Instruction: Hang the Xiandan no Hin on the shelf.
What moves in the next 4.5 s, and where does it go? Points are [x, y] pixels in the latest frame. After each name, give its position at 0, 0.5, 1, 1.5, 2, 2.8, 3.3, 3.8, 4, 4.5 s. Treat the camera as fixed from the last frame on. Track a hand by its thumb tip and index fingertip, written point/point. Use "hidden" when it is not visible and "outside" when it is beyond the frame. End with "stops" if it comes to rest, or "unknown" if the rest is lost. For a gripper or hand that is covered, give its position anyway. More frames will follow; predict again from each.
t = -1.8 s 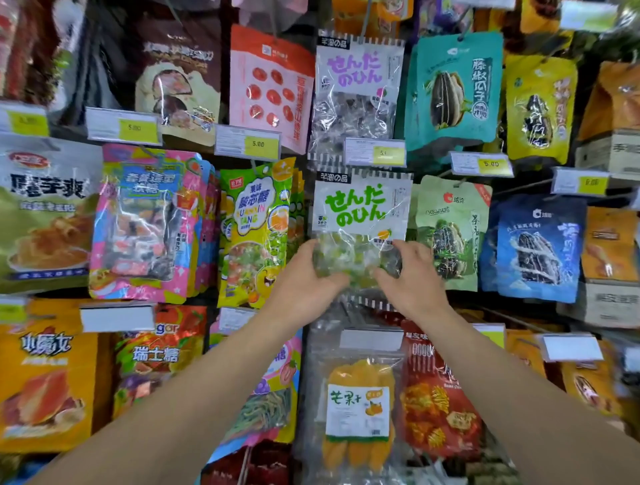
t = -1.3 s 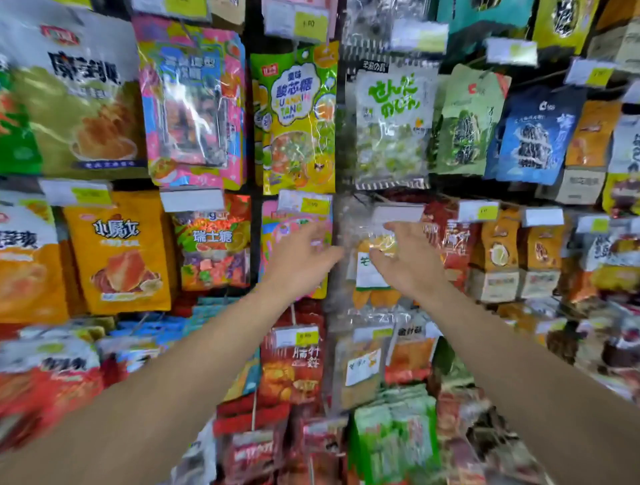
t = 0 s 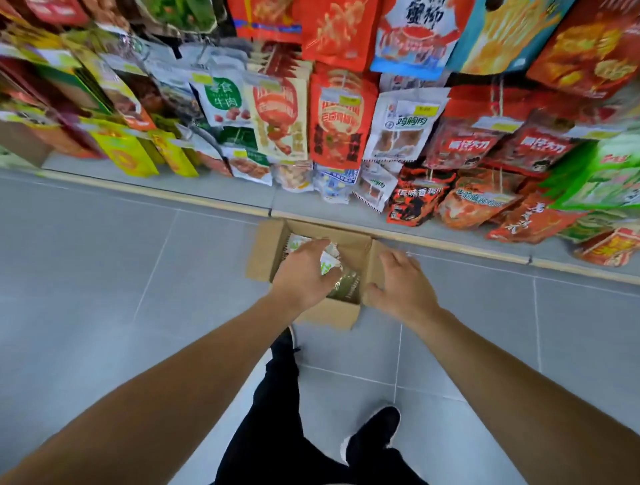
white and green candy bag: [338, 277] [338, 277] [338, 277] [332, 281] [326, 274] [318, 214] [358, 200] outside outside hidden
left hand: [336, 266]/[327, 237] [281, 250]/[281, 237] [301, 262]/[300, 259] [312, 277]/[313, 272] [305, 256]/[305, 251] [282, 201]/[279, 198] [316, 202]/[309, 195] outside unknown
right hand: [370, 281]/[381, 256] [314, 258]/[322, 244] [328, 273]/[331, 263] [338, 276]/[344, 257] [331, 266]/[333, 263] [318, 184]/[322, 191] [381, 183]/[373, 190] outside unknown

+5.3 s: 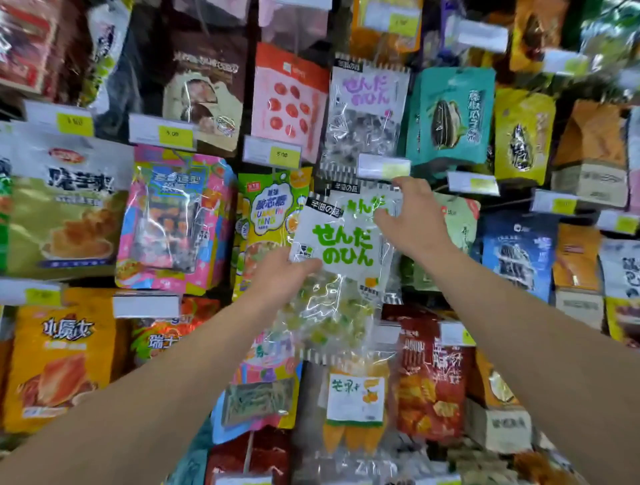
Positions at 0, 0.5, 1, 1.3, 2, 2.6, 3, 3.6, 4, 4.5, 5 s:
white and green candy bag: [333, 280] [353, 254] [369, 240] [371, 234] [368, 245] [370, 239] [363, 239] [325, 270] stops
clear price tag holder with yellow label: [384, 168] [383, 167] [383, 155] [382, 156] [385, 167] [385, 167] [385, 167] hidden hidden hidden hidden
left hand: [322, 260]/[319, 261] [342, 232]/[326, 232] [354, 213]/[355, 219] [357, 211]/[345, 217] [352, 222]/[348, 233] [356, 269]/[338, 242] [352, 275]/[335, 252] outside/[257, 456] outside unknown
right hand: [377, 210]/[394, 182] [403, 185]/[400, 157] [412, 155]/[402, 153] [412, 157]/[402, 151] [392, 234]/[400, 209] [383, 261]/[397, 243] [377, 266]/[396, 248] outside/[311, 443] outside unknown

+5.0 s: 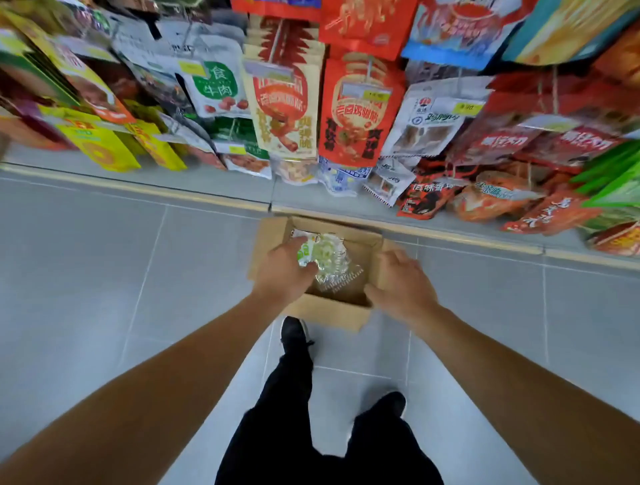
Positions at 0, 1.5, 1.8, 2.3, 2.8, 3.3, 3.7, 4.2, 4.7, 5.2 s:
white and green candy bag: [320, 253] [312, 254] [314, 262] [314, 260] [313, 212] [370, 165] outside hidden hidden hidden
left hand: [313, 262]/[306, 235] [313, 262]/[311, 267] [316, 260]/[313, 265] [310, 263]/[311, 259] [295, 203]/[294, 211] [346, 146]/[317, 151] unknown
right hand: [370, 285]/[381, 255] [332, 265]/[332, 263] [333, 278]/[332, 277] [329, 253]/[334, 251] [326, 203]/[328, 204] [403, 164]/[406, 161] unknown

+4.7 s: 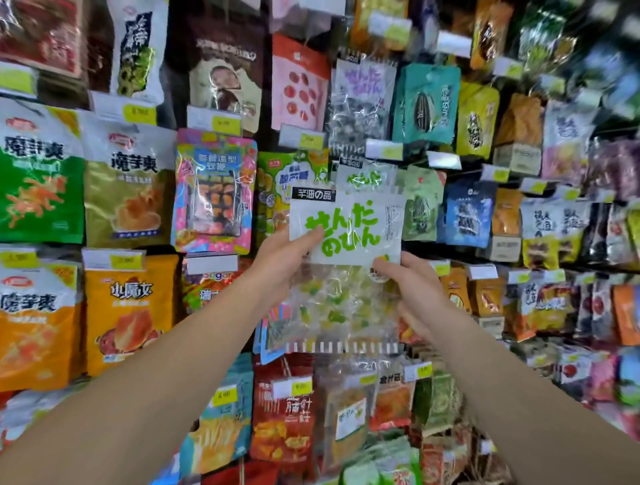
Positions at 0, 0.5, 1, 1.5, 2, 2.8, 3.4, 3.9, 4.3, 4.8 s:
white and green candy bag: [343, 268] [342, 249] [349, 223] [358, 208] [359, 207] [368, 207] [366, 205] [362, 210] stops
left hand: [323, 232]/[325, 235] [334, 216]/[334, 218] [351, 190]/[346, 197] [364, 170]/[357, 176] [356, 175]/[351, 184] [362, 208]/[355, 216] [365, 233]/[350, 220] [354, 276]/[344, 263] [315, 454]/[298, 421] outside
right hand: [373, 266]/[369, 260] [383, 211]/[396, 187] [393, 168]/[395, 140] [401, 144]/[393, 142] [402, 157]/[395, 139] [386, 226]/[395, 200] [376, 224]/[390, 203] [368, 281]/[373, 260] [344, 451]/[349, 413] outside

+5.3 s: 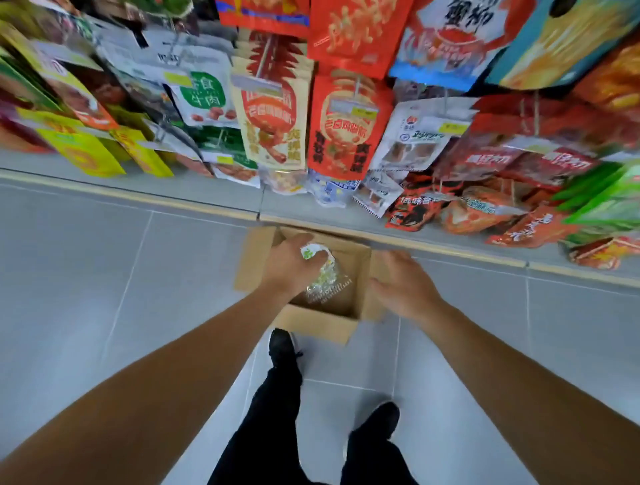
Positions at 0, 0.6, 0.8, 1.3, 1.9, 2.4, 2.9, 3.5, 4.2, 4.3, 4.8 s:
white and green candy bag: [322, 273] [322, 273] [322, 273] [307, 272] [311, 266] [335, 235] [590, 299] hidden hidden hidden hidden
left hand: [328, 253]/[317, 241] [291, 271]/[291, 270] [298, 277]/[290, 274] [307, 277]/[299, 282] [303, 273]/[294, 276] [320, 243]/[314, 234] [525, 287]/[502, 253] unknown
right hand: [364, 279]/[377, 256] [319, 276]/[326, 268] [322, 281]/[328, 278] [320, 276]/[326, 269] [321, 273]/[327, 271] [348, 252]/[357, 251] [583, 307]/[615, 301] unknown

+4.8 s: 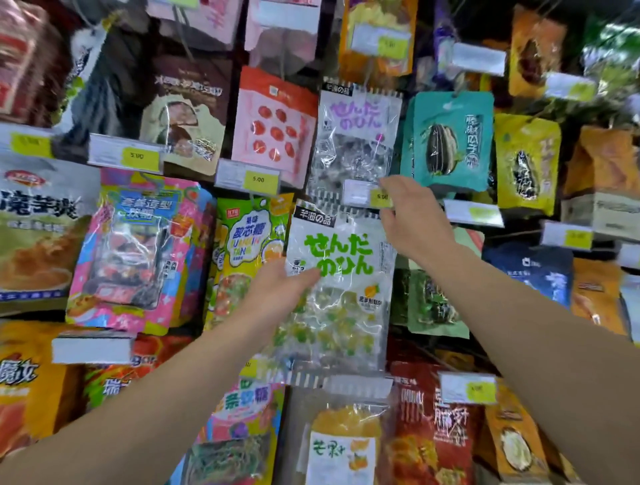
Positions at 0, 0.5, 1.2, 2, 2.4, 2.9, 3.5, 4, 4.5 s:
white and green candy bag: [335, 295] [356, 283] [360, 284] [357, 284] [321, 281] [287, 296] hidden hidden hidden
left hand: [325, 262]/[305, 256] [343, 250]/[319, 246] [346, 248]/[318, 255] [340, 315]/[320, 288] [301, 343]/[292, 311] outside unknown
right hand: [386, 207]/[383, 180] [392, 186]/[379, 177] [385, 254]/[388, 219] [362, 301]/[383, 274] [335, 337]/[359, 307] outside unknown

